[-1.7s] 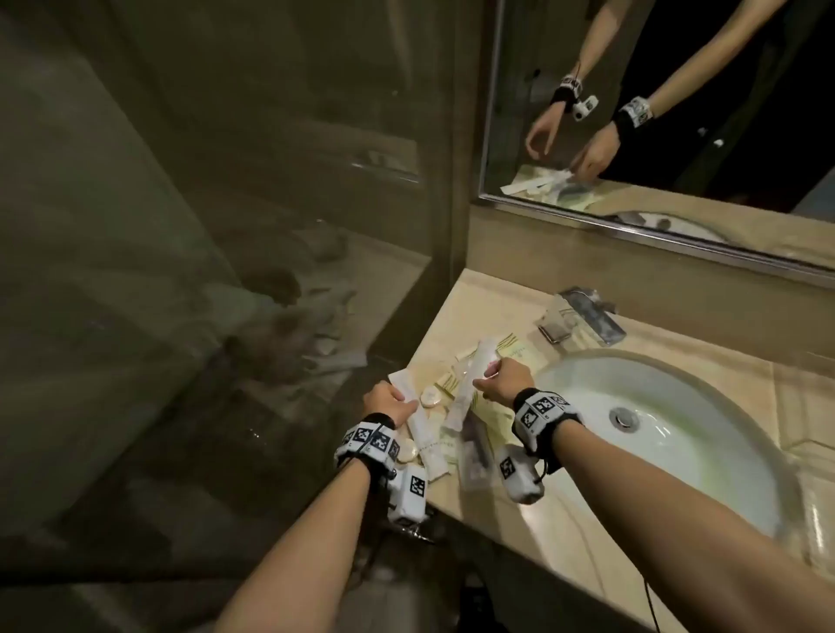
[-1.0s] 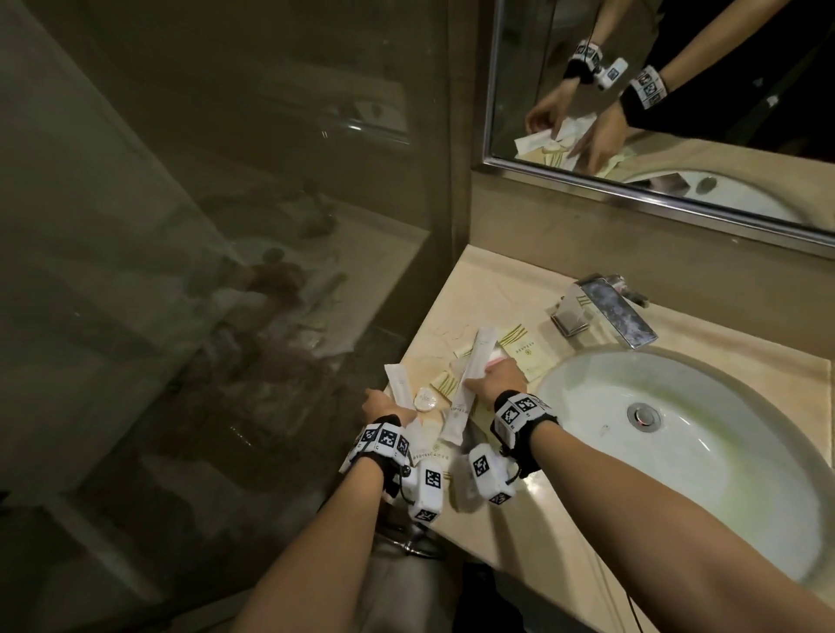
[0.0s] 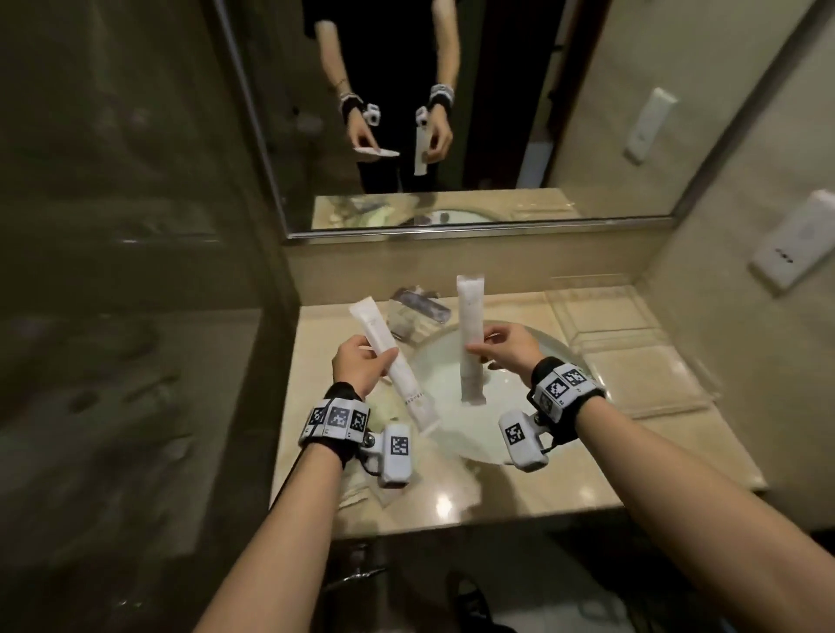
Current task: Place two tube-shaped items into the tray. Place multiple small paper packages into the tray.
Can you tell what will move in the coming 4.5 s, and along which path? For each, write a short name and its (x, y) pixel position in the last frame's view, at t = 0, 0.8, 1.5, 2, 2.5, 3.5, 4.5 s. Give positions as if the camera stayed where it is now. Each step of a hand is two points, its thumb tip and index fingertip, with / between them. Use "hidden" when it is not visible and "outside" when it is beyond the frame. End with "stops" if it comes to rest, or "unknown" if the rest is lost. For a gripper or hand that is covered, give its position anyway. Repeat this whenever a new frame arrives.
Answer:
long white tube-shaped packet: (471, 339) (685, 317) (683, 367) (703, 356) (703, 356) hidden hidden
long white tube-shaped packet: (394, 363) (564, 352) (555, 360) (595, 348) (636, 378) (647, 392) (645, 390)
left hand: (396, 353)/(382, 352) (567, 335)/(555, 335) (562, 347)/(549, 348) (594, 336)/(588, 339) (606, 362)/(584, 356) (638, 407)/(626, 379) (619, 390)/(618, 377)
right hand: (468, 349)/(479, 345) (655, 337)/(649, 335) (646, 387)/(644, 379) (647, 348)/(642, 353) (660, 372)/(653, 370) (670, 385)/(660, 378) (692, 379)/(677, 374)

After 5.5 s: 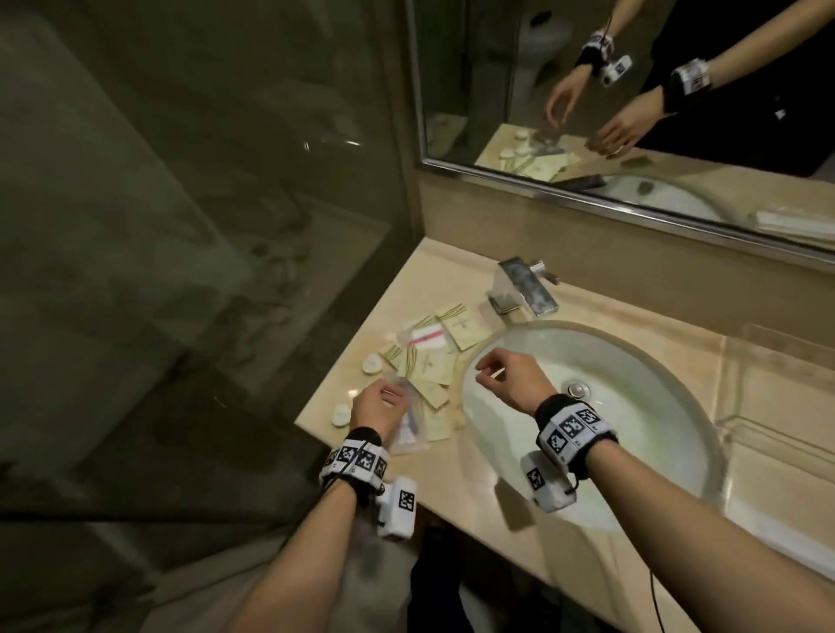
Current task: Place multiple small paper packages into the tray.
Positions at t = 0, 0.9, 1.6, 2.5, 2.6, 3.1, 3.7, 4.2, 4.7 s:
small cream striped paper packet: (431, 365) (426, 361) (549, 319) (801, 504) (797, 501) (819, 515) hidden hidden hidden
small cream striped paper packet: hidden (373, 405) (471, 360) (724, 461) (723, 457) (777, 462) (772, 494) (771, 500) (771, 502)
left hand: (402, 403)/(404, 396) (378, 391)/(367, 390) (478, 337)/(460, 331) (734, 450)/(725, 423) (730, 450)/(715, 425) (786, 458)/(791, 441) (758, 478)/(775, 465) (755, 487)/(774, 468) (753, 484)/(776, 470)
right hand: (478, 375)/(481, 370) (437, 363)/(450, 360) (565, 330)/(575, 340) (821, 521)/outside (810, 514)/outside outside (803, 503)/(816, 500) (799, 514)/(815, 493) (805, 517)/(826, 501)

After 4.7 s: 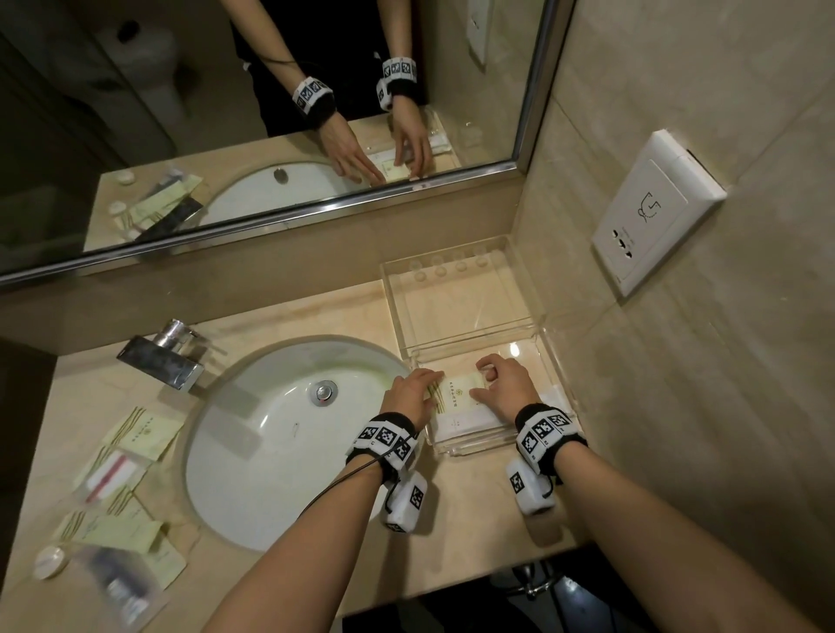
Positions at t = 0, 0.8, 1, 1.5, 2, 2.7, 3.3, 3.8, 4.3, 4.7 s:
long cream striped paper packet: (151, 548) (151, 548) (151, 548) (151, 548) (148, 540) (158, 443) (394, 379) (484, 360) (467, 357) (465, 362)
long cream striped paper packet: (111, 530) (111, 530) (111, 530) (111, 530) (106, 511) (86, 426) (296, 366) (386, 370) (369, 378) (378, 369)
left hand: (430, 397)/(441, 372) (154, 487)/(159, 481) (73, 556)/(76, 546) (88, 587)/(54, 591) (63, 547)/(56, 550) (45, 442)/(40, 442) (271, 367)/(270, 356) (376, 363)/(376, 358) (359, 374)/(357, 363) (366, 364)/(365, 363)
right hand: (471, 392)/(478, 370) (215, 434)/(215, 429) (133, 486)/(137, 478) (110, 557)/(137, 507) (107, 535)/(136, 512) (150, 466)/(161, 438) (396, 383)/(396, 370) (486, 360)/(497, 361) (472, 358)/(484, 373) (478, 359)/(489, 374)

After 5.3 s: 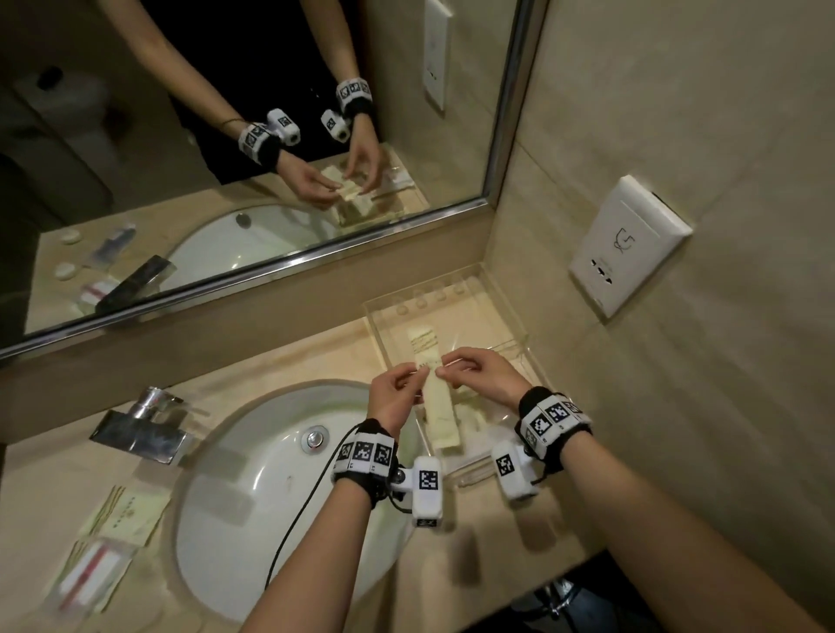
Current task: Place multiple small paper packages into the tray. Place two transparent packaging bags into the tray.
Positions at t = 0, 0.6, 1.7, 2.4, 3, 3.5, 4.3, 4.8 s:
long cream striped paper packet: (434, 388) (474, 381) (468, 387) (461, 387) stops
transparent bag with red stripe: (86, 578) (86, 578) (86, 578) (86, 578) (86, 578) (86, 578) (68, 599) outside
left hand: (426, 371)/(427, 371) (417, 386)/(428, 385) (415, 420)/(433, 402) (321, 452)/(330, 445) outside outside outside outside
right hand: (436, 372)/(440, 366) (486, 385)/(511, 369) (494, 385)/(503, 376) (386, 381)/(386, 375) (197, 555)/(193, 551) (90, 626)/(89, 606) (54, 605)/(55, 588) outside

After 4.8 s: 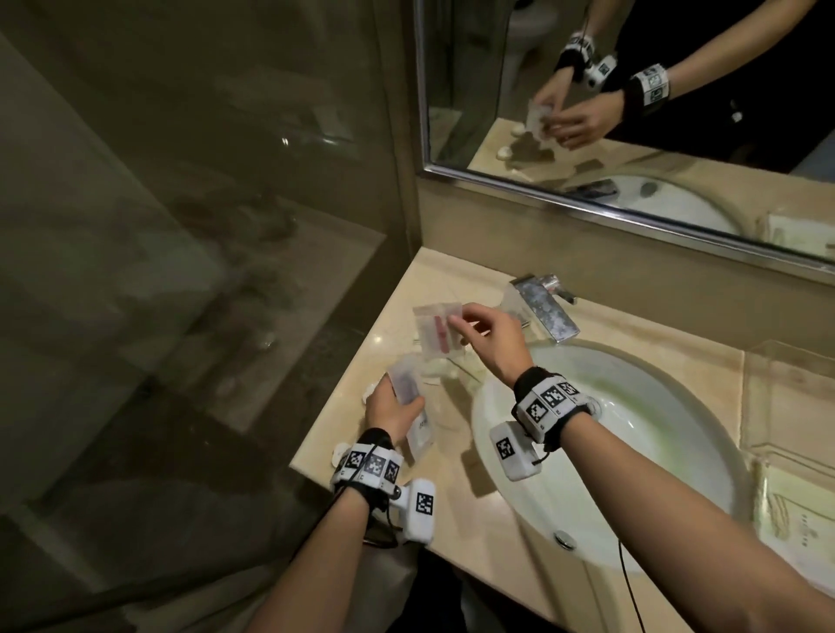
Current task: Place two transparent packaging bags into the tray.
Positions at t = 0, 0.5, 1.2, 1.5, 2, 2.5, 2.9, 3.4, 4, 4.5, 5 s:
transparent bag with razor: (411, 405) (546, 377) outside outside outside outside outside outside stops
transparent bag with red stripe: (440, 330) (629, 336) outside outside outside outside outside outside outside outside outside
left hand: (425, 399)/(406, 379) (565, 382)/(544, 358) outside outside outside outside/(822, 516) outside outside outside outside outside
right hand: (448, 320)/(448, 321) (656, 335)/(658, 338) outside outside outside outside outside outside outside outside outside

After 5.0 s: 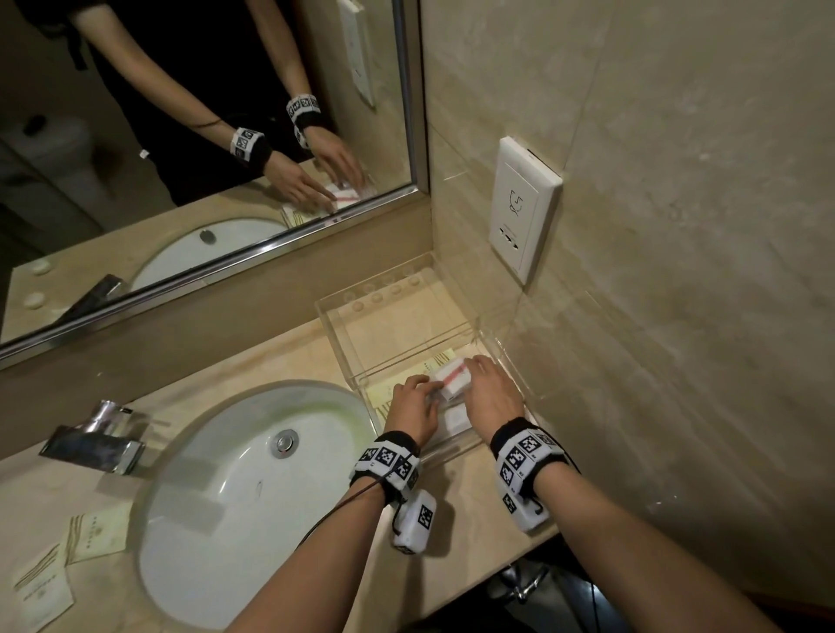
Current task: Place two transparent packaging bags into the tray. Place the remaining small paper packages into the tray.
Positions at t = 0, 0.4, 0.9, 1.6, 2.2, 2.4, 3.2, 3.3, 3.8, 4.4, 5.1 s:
small cream striped paper packet: (99, 532) (99, 532) (99, 532) (99, 532) (99, 532) (99, 532) (99, 532) (99, 532) (115, 522) (261, 443) (398, 390)
small cream striped paper packet: (43, 589) (43, 589) (43, 589) (43, 589) (43, 589) (43, 589) (43, 589) (43, 589) (49, 578) (203, 490) (317, 413)
left hand: (432, 397)/(441, 381) (438, 395)/(449, 378) (438, 389)/(443, 374) (415, 390)/(418, 382) (150, 542)/(160, 530) outside outside outside (45, 586)/(29, 595) (196, 500)/(188, 493) (311, 414)/(303, 405)
right hand: (473, 390)/(469, 357) (476, 399)/(475, 376) (480, 391)/(458, 349) (467, 376)/(451, 348) (199, 470)/(189, 456) (95, 569)/(85, 557) (65, 568)/(63, 542) (72, 559)/(67, 542) (85, 551)/(102, 514) (243, 464)/(252, 448) (403, 378)/(419, 362)

